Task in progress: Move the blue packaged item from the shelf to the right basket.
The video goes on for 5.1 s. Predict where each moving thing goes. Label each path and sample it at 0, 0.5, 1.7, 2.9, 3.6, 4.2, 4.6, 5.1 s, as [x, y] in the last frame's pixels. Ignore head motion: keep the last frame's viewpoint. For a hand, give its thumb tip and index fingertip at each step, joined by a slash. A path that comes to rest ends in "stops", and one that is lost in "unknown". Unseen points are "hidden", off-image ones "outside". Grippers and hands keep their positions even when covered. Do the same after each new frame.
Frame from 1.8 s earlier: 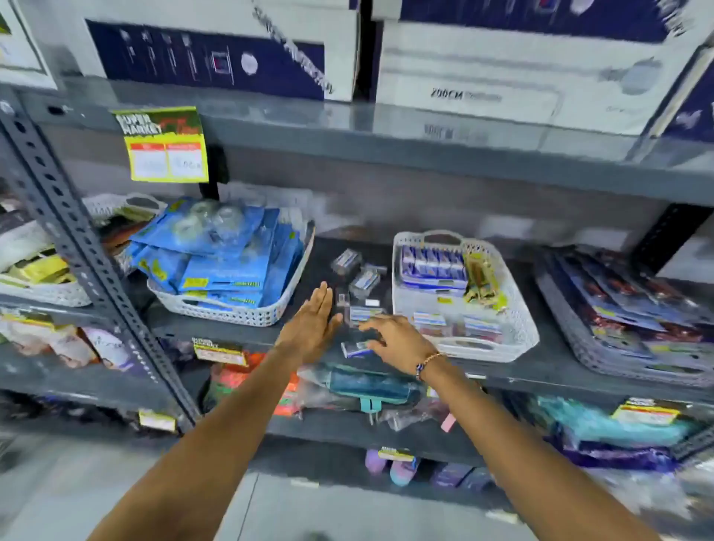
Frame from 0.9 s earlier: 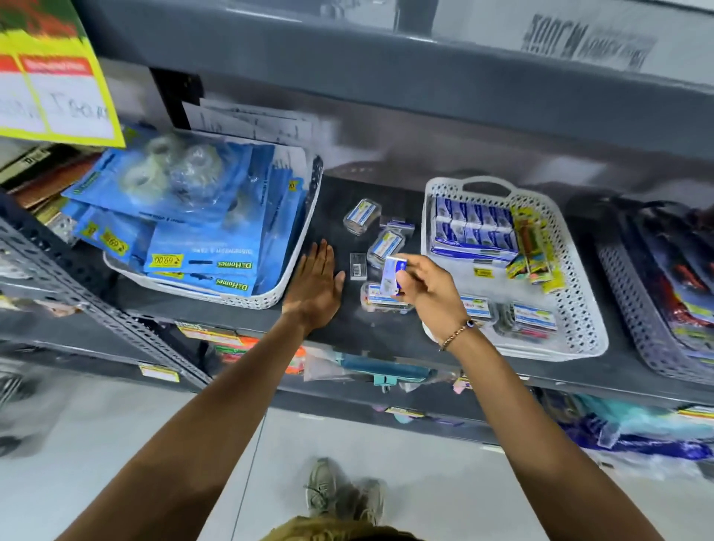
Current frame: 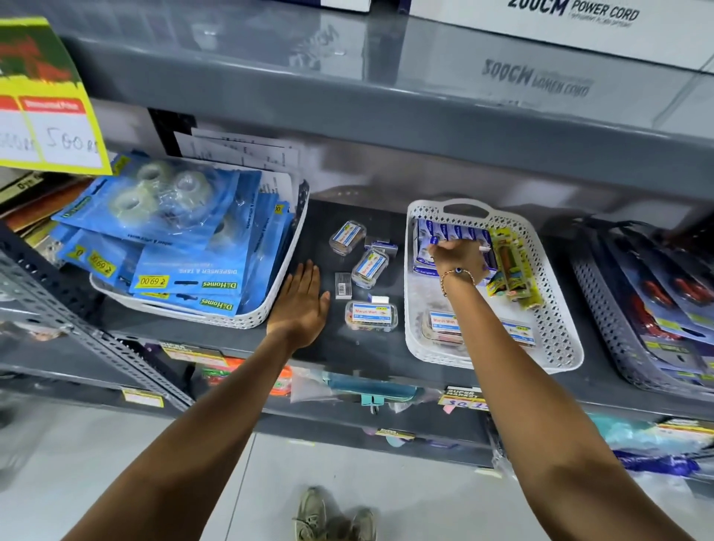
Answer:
small blue and white packet: [343, 286] [343, 286] [417, 253] [418, 238] hidden hidden hidden hidden
small blue and white packet: [379, 299] [379, 299] [379, 299] [379, 299] [407, 286] [432, 273] [461, 266] [481, 257]
right hand: [432, 245]/[442, 255] [408, 236]/[408, 248] [430, 248]/[421, 260] [411, 241]/[416, 256] [364, 287]/[374, 267] [426, 277]/[420, 261] [462, 270]/[469, 259] [473, 259]/[469, 250]

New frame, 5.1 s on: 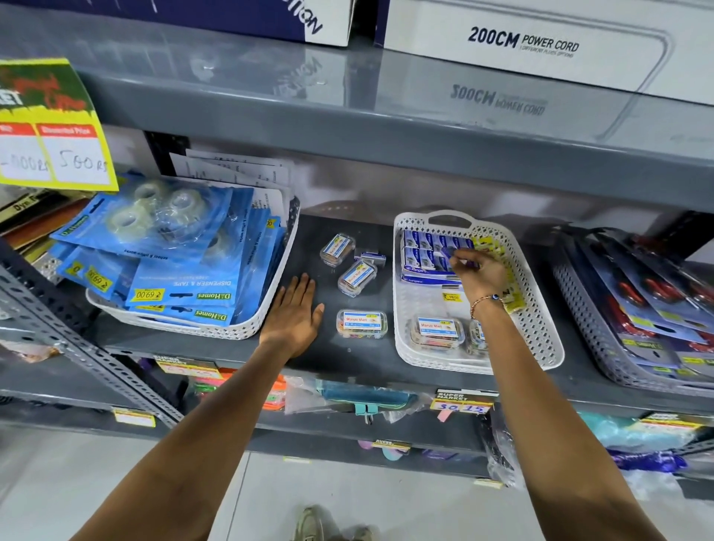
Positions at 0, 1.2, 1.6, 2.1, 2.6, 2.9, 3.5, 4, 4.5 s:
small blue and white packet: hidden hidden hidden [419, 233] [464, 277] [464, 276] [476, 265] hidden hidden
right hand: [457, 266]/[452, 258] [382, 244]/[374, 242] [377, 256]/[373, 254] [419, 243]/[415, 244] [449, 281]/[456, 275] [462, 291]/[470, 259] [479, 258]/[474, 255] [461, 257]/[472, 264] [375, 245]/[370, 242]

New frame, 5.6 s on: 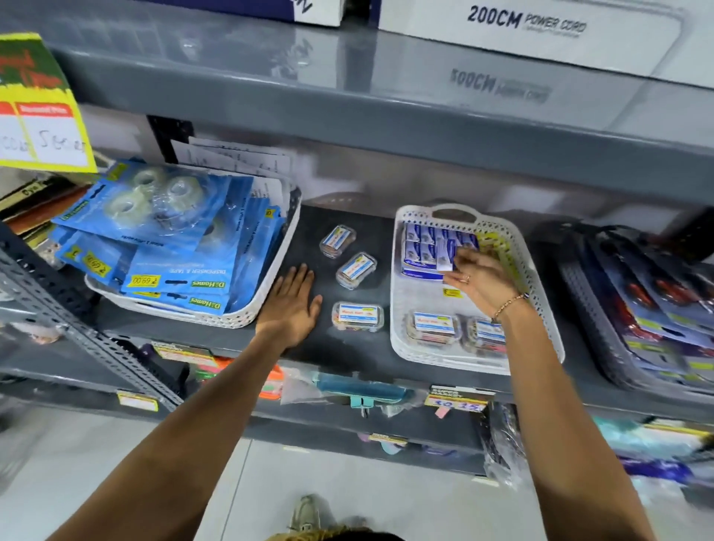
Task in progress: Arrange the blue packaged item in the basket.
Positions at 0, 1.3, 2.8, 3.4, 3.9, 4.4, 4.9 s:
right hand: [457, 271]/[449, 258] [473, 253]/[474, 264] [436, 268]/[440, 252] [419, 267]/[425, 249] [418, 264]/[423, 247] [411, 265]/[413, 246] [426, 269]/[430, 250]

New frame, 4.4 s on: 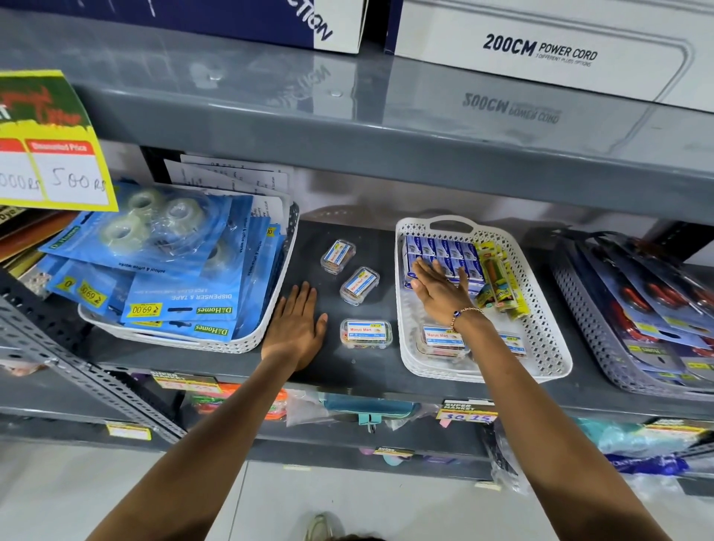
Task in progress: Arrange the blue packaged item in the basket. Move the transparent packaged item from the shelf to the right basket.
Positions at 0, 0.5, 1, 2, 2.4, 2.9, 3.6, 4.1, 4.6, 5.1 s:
clear plastic box with label: [366, 334] [366, 334] [366, 334] [366, 334] [355, 281] [353, 284] [378, 262] [434, 293] [432, 302] [432, 302]
clear plastic box with label: [359, 286] [359, 286] [359, 286] [351, 295] [350, 296] [349, 297] [370, 277] [428, 304] [427, 312] [427, 312]
right hand: [418, 280]/[418, 260] [432, 283]/[434, 263] [376, 305]/[372, 291] [353, 327]/[355, 303] [354, 302]/[349, 268] [352, 302]/[349, 272] [381, 293]/[382, 263] [432, 322]/[432, 290] [434, 325]/[431, 302] [435, 324]/[431, 302]

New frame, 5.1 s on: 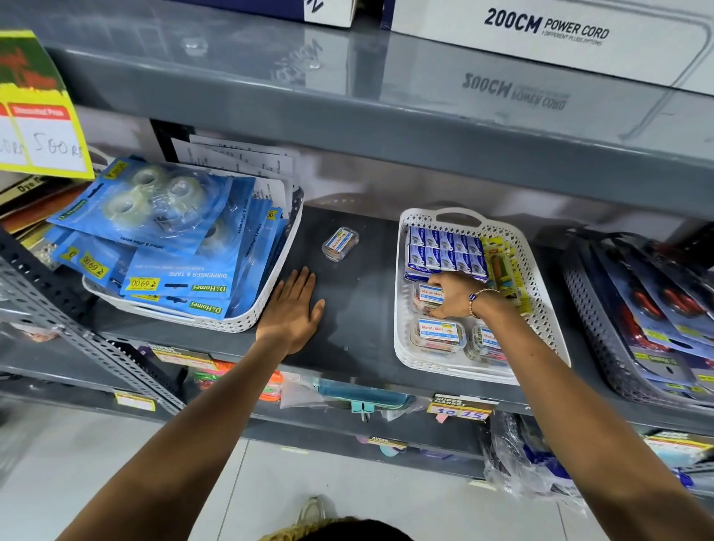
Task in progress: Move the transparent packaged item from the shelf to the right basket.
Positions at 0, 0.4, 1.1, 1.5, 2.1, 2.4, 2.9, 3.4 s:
clear plastic box with label: [340, 243] [340, 243] [334, 248] [344, 245] [497, 296] [481, 307] stops
right hand: [432, 317]/[430, 295] [437, 296]/[437, 269] [351, 258]/[327, 229] [349, 262]/[345, 232] [493, 324]/[497, 296] [485, 329]/[480, 305] [484, 327]/[479, 300] [480, 296]/[482, 291]

